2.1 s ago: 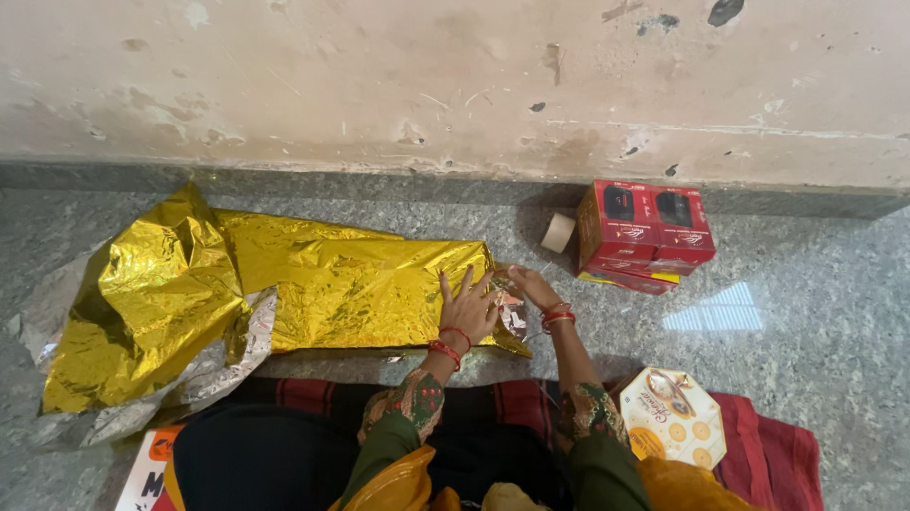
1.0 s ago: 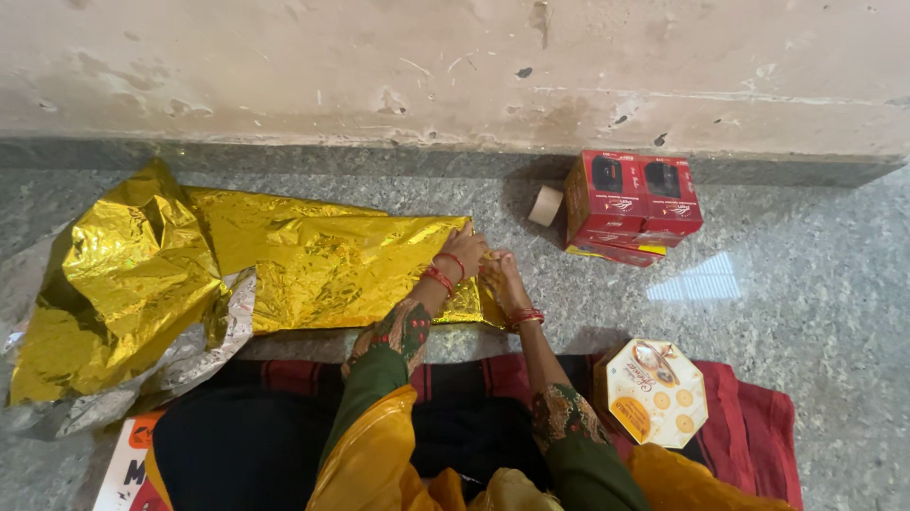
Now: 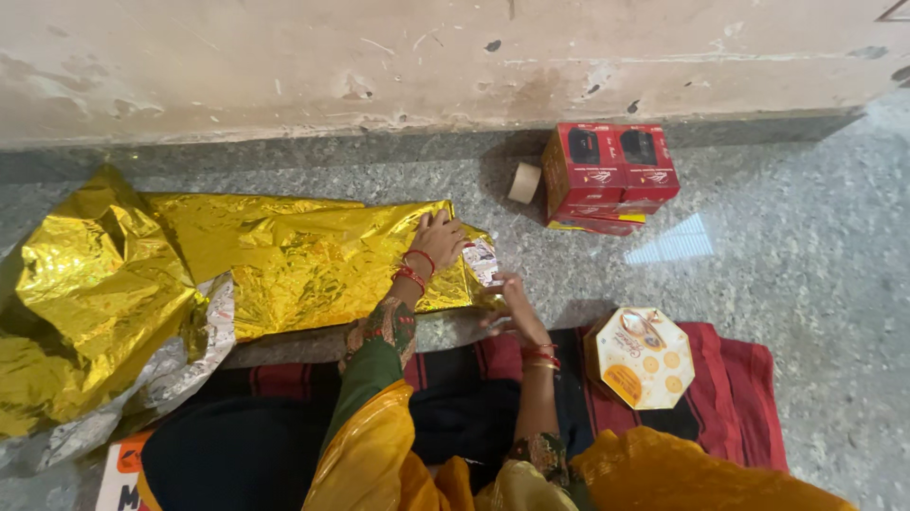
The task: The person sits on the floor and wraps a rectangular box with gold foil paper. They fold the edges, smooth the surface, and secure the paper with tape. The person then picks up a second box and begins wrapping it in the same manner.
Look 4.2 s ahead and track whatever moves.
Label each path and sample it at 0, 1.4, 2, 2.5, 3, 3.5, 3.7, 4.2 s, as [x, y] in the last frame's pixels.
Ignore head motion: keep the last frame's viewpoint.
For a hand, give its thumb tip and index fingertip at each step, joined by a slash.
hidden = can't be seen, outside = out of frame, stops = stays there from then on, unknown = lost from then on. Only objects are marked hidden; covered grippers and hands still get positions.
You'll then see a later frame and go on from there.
left hand: [465, 243]/[461, 238] [464, 242]/[458, 238] [464, 241]/[459, 237] [471, 273]/[457, 231] [457, 267]/[452, 231] [462, 269]/[453, 231] stops
right hand: [510, 280]/[497, 277] [496, 286]/[490, 279] [484, 287]/[484, 273] [502, 282]/[502, 274] [528, 275]/[525, 271] [491, 284]/[511, 267] [486, 283]/[492, 265] [492, 286]/[483, 276]

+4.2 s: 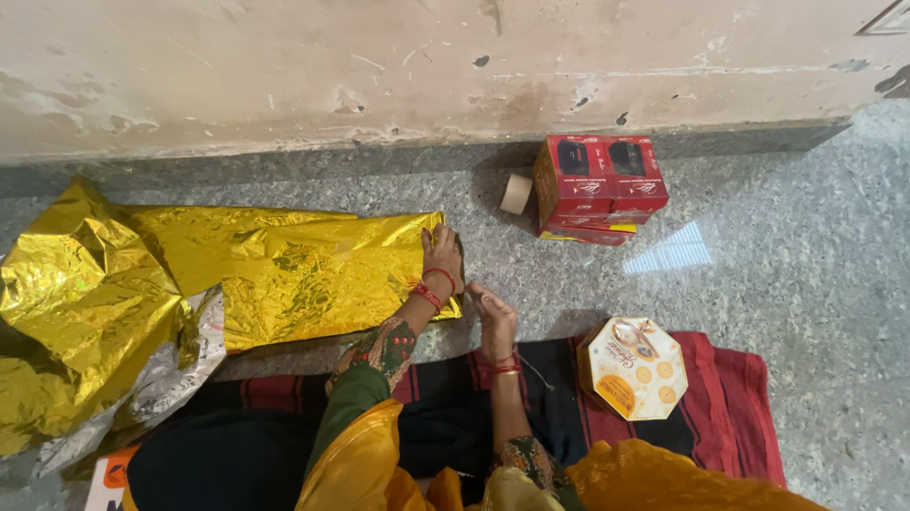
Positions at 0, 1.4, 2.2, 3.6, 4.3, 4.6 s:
left hand: [459, 282]/[448, 245] [465, 252]/[449, 235] [461, 253]/[448, 227] [449, 231]/[430, 214] [387, 208]/[402, 206] [372, 237]/[385, 245]
right hand: [486, 296]/[478, 287] [444, 302]/[446, 289] [446, 303]/[451, 284] [453, 237]/[457, 217] [484, 239]/[469, 226] [454, 253]/[447, 243]

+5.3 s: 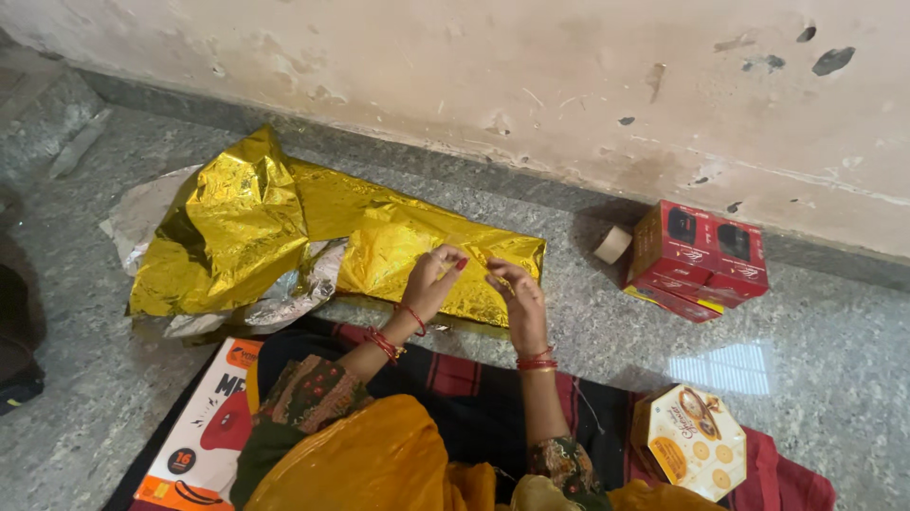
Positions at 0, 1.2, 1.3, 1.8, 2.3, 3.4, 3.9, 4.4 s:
strip of clear tape: [475, 265] [471, 272] [460, 273] [492, 292] [574, 276] [662, 331] stops
left hand: [463, 266]/[460, 262] [481, 296]/[482, 274] [479, 296]/[480, 274] [475, 325]/[485, 294] [452, 284]/[451, 266] [456, 285]/[457, 276] [384, 249]/[359, 239] [405, 281]/[375, 267]
right hand: [523, 280]/[499, 274] [540, 300]/[510, 286] [544, 297]/[514, 285] [541, 283]/[519, 275] [630, 266]/[617, 254] [598, 280]/[546, 248] [507, 296]/[494, 296] [510, 303]/[512, 290]

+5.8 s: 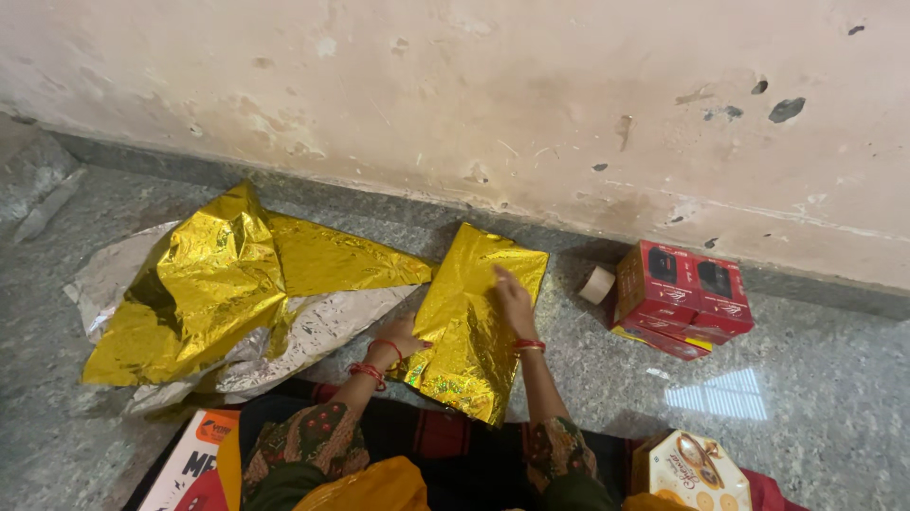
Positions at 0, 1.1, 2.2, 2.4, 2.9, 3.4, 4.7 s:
box wrapped in gold foil: [473, 321] [475, 322] [480, 318] [499, 316] [513, 312] [498, 310] [484, 327]
left hand: [431, 348]/[413, 321] [428, 348]/[413, 319] [441, 347]/[428, 301] [447, 326]/[440, 277] [448, 321]/[438, 266] [441, 310]/[413, 254] [425, 262]/[424, 250]
right hand: [500, 282]/[495, 271] [519, 269]/[530, 257] [557, 327]/[531, 309] [601, 316]/[559, 292] [629, 312]/[579, 282] [625, 314]/[585, 280] [462, 329]/[488, 268]

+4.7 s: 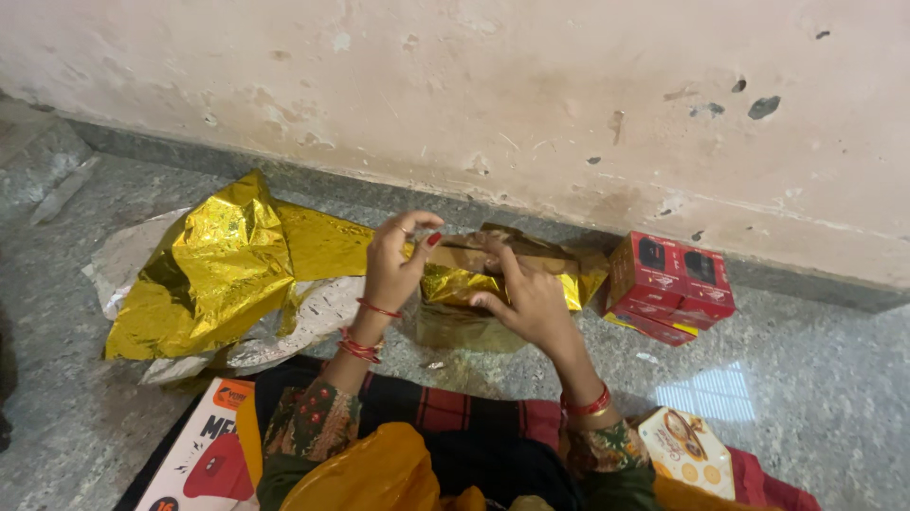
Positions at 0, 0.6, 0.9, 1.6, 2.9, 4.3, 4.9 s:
left hand: [436, 235]/[435, 224] [442, 276]/[430, 271] [441, 263]/[431, 255] [445, 274]/[434, 264] [499, 308]/[487, 265] [475, 277]/[480, 255] [472, 286]/[489, 268]
right hand: [469, 298]/[493, 243] [493, 291]/[501, 239] [515, 276]/[526, 230] [522, 240]/[517, 197] [512, 246]/[489, 226] [558, 255]/[547, 229] [555, 257]/[549, 226]

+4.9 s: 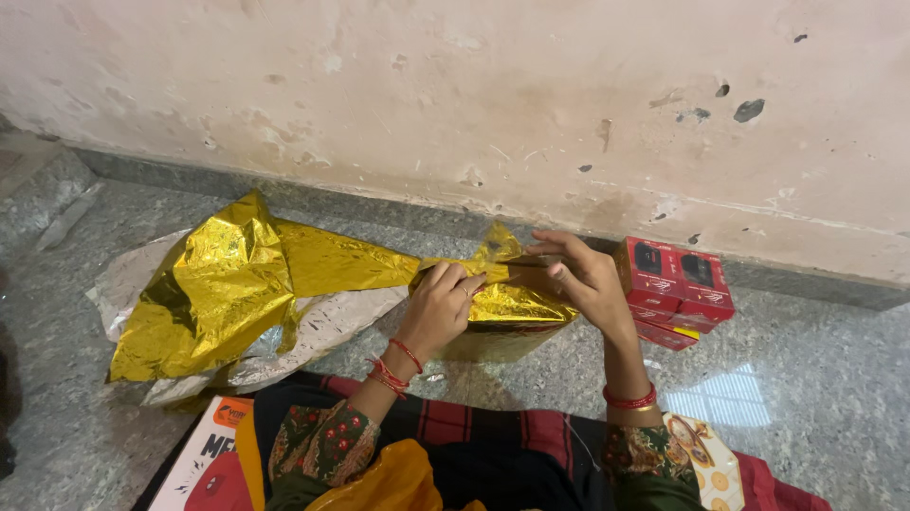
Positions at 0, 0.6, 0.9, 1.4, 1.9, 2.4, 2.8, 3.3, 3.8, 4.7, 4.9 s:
left hand: [467, 294]/[483, 275] [467, 301]/[481, 289] [471, 291]/[475, 284] [478, 277]/[497, 275] [489, 279]/[495, 269] [491, 263]/[494, 268] [497, 289]/[492, 266] [483, 282]/[487, 262] [476, 272]/[482, 256] [474, 245]/[469, 246] [471, 238]/[477, 247]
right hand: [547, 262]/[540, 232] [498, 303]/[502, 261] [512, 296]/[512, 264] [515, 296]/[525, 259] [514, 295]/[522, 260] [515, 294]/[521, 260] stops

